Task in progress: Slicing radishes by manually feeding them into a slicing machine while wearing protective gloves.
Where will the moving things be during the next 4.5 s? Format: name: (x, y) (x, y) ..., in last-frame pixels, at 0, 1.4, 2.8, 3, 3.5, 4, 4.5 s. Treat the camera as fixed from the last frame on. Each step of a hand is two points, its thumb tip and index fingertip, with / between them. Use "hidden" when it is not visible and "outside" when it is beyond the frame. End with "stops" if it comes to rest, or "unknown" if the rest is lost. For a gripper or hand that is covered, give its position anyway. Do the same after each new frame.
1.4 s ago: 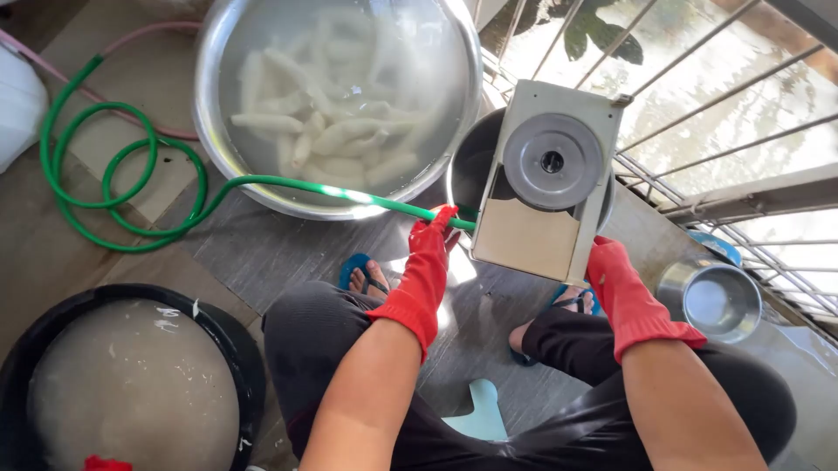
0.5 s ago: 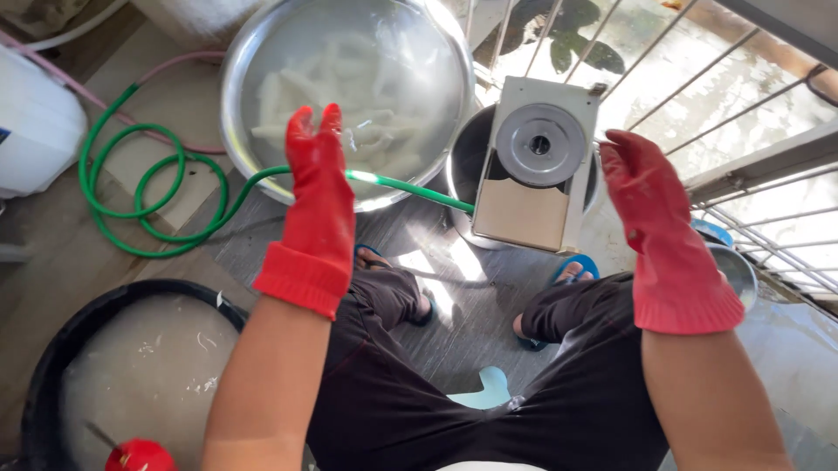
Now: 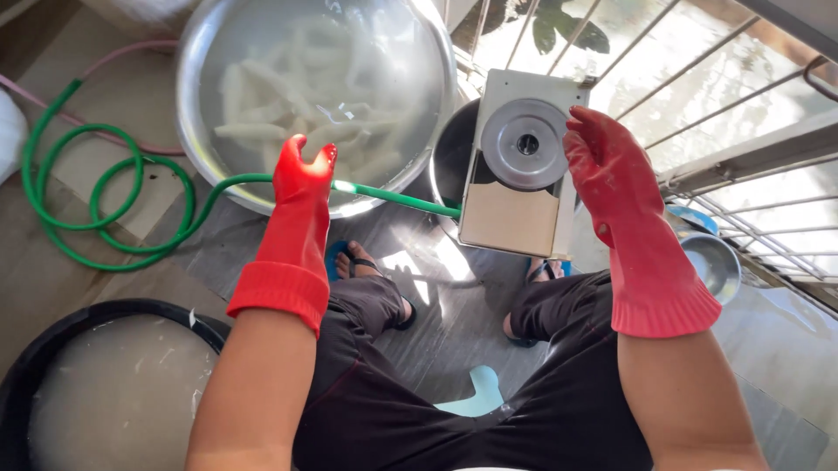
beige slicer with round metal blade: (522, 164) (522, 164) (522, 164) (508, 153) (544, 160) stops
large steel basin of radishes: (317, 92) (317, 92) (317, 92) (317, 92) (317, 92) (314, 76) (309, 75)
green garden hose: (216, 191) (216, 191) (216, 191) (216, 191) (202, 227) (206, 248) (206, 248)
left hand: (333, 148)/(302, 138) (282, 190)/(287, 207) (252, 277)/(268, 273) (264, 195)/(243, 180) (355, 223)/(339, 216) (374, 211)/(368, 213) (358, 198)/(343, 179)
right hand: (570, 136)/(574, 110) (602, 136)/(602, 111) (525, 151)/(529, 118) (549, 162)/(565, 139) (566, 174)/(576, 188) (566, 168)/(579, 184) (557, 165)/(583, 179)

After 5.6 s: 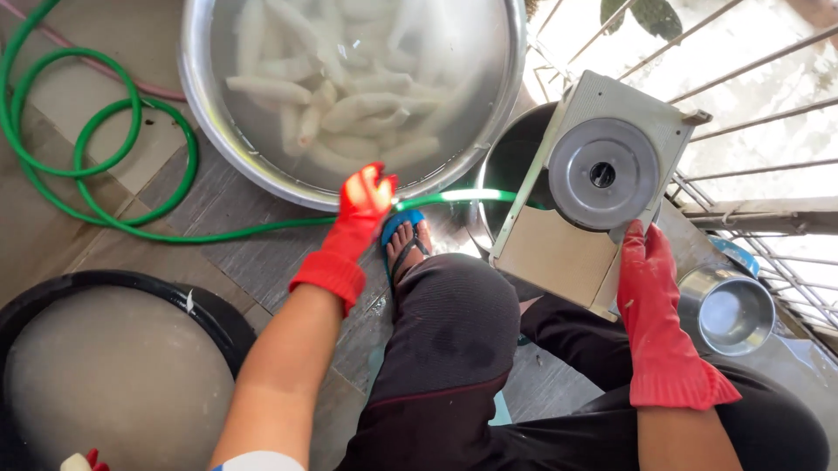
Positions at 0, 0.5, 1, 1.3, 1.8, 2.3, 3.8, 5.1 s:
long peeled white radish: (367, 105) (367, 105) (367, 105) (367, 105) (386, 113) (417, 97) (602, 299) (624, 290)
beige slicer with round metal blade: (593, 194) (590, 194) (593, 196) (596, 195) (604, 201) (639, 206) (597, 207) (594, 196)
left hand: (394, 178)/(382, 167) (358, 204)/(350, 199) (343, 167)/(323, 148) (332, 129)/(310, 103) (368, 145)/(354, 119) (379, 145)/(376, 96) (520, 241)/(499, 241) (570, 206)/(528, 168)
right hand: (638, 223)/(653, 229) (640, 218)/(644, 221) (643, 215)/(635, 232) (639, 207)/(643, 223) (648, 218)/(646, 225) (696, 233)/(705, 237) (582, 348)/(636, 310) (607, 347)/(648, 313)

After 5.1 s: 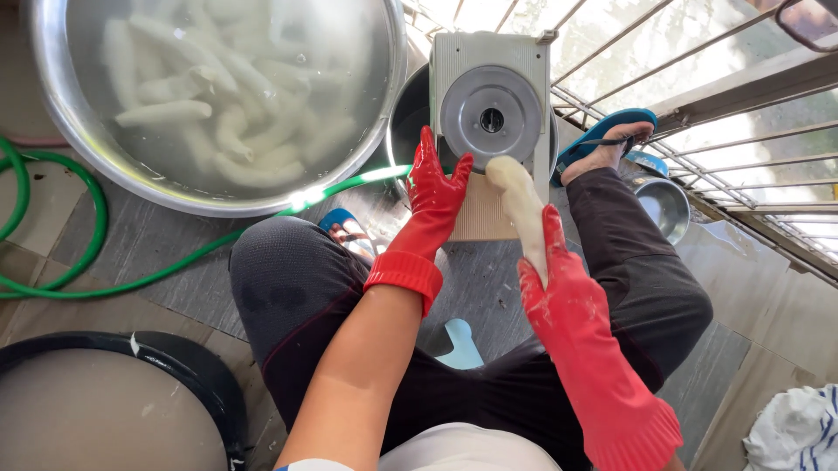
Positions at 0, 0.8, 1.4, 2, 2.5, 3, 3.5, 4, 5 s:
long peeled white radish: (525, 213) (525, 248) (527, 203) (527, 217) (525, 205) (521, 213) (523, 232) (524, 213) (516, 205)
left hand: (469, 152)/(424, 126) (471, 151)/(418, 137) (472, 159)/(423, 143) stops
right hand: (518, 266)/(547, 227) (530, 305)/(553, 247) (521, 257)/(548, 210) (523, 273)/(546, 226) (522, 258)/(545, 207) (517, 264)/(541, 219) (522, 277)/(542, 225) (525, 264)/(547, 213) (518, 257)/(538, 210)

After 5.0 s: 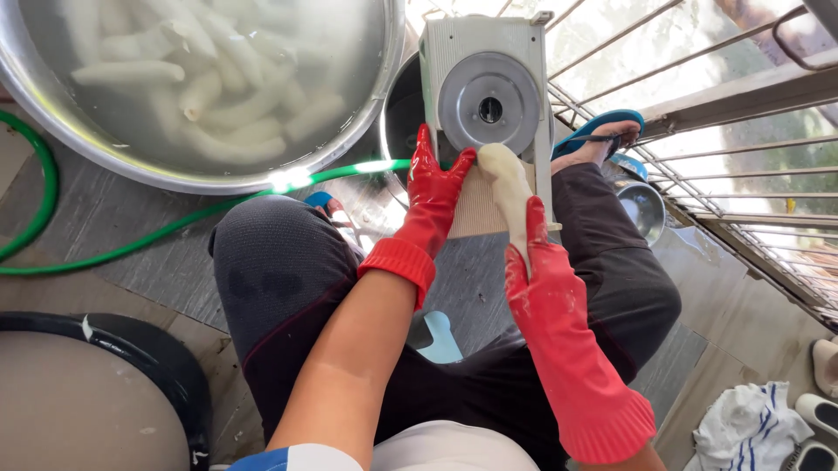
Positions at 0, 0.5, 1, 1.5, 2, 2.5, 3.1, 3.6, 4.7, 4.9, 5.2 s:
long peeled white radish: (513, 200) (518, 179) (515, 178) (520, 190) (521, 201) (521, 213) (523, 198) (521, 208) (519, 201) (512, 182) (520, 212)
right hand: (511, 253)/(535, 207) (512, 230)/(538, 182) (513, 235)/(537, 190) (517, 242)/(542, 197) (517, 254)/(540, 207) (520, 267)/(544, 218) (522, 253)/(546, 207) (519, 263)/(541, 214) (518, 256)/(540, 209) (514, 230)/(536, 184) (520, 263)/(542, 214)

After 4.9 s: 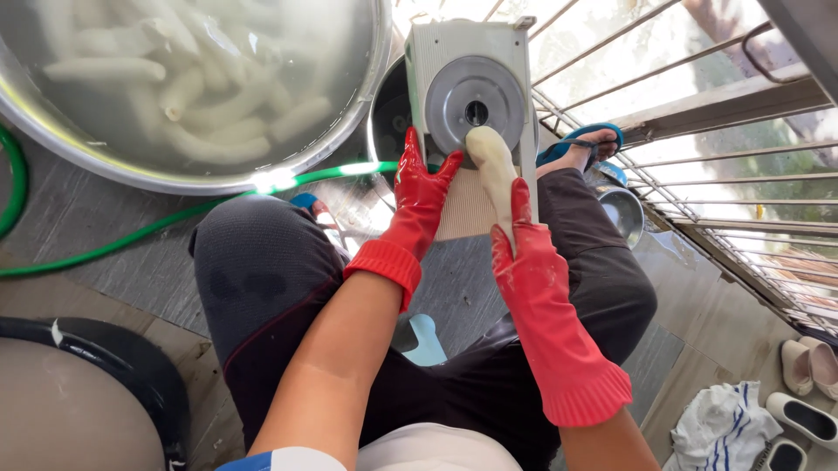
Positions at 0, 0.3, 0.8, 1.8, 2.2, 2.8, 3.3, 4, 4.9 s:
long peeled white radish: (499, 182) (506, 211) (504, 195) (514, 217) (506, 168) (502, 191) (508, 164) (508, 170) (505, 221)
right hand: (500, 230)/(522, 184) (505, 262)/(528, 214) (499, 241)/(524, 195) (513, 269)/(538, 228) (504, 226)/(526, 182) (501, 241)/(522, 195) (505, 210)/(527, 166) (505, 224)/(529, 179) (506, 277)/(528, 231)

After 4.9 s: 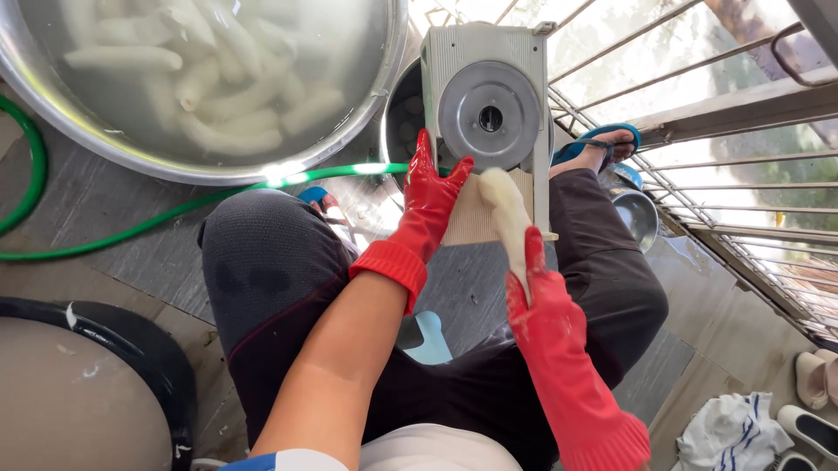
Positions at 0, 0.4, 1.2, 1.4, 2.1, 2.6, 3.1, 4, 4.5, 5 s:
long peeled white radish: (512, 224) (509, 189) (510, 201) (511, 220) (523, 218) (529, 224) (525, 159) (522, 221) (523, 185) (512, 232)
left hand: (474, 157)/(424, 129) (473, 155)/(423, 128) (473, 153)/(424, 126) (473, 155)/(423, 126) (466, 155)/(423, 129) (476, 150)/(425, 107) stops
right hand: (511, 280)/(535, 235) (505, 243)/(530, 199) (505, 246)/(530, 199) (506, 263)/(532, 218) (518, 269)/(544, 227) (524, 277)/(548, 241) (517, 213)/(539, 169) (518, 271)/(538, 226) (514, 230)/(538, 189) (513, 282)/(532, 237)

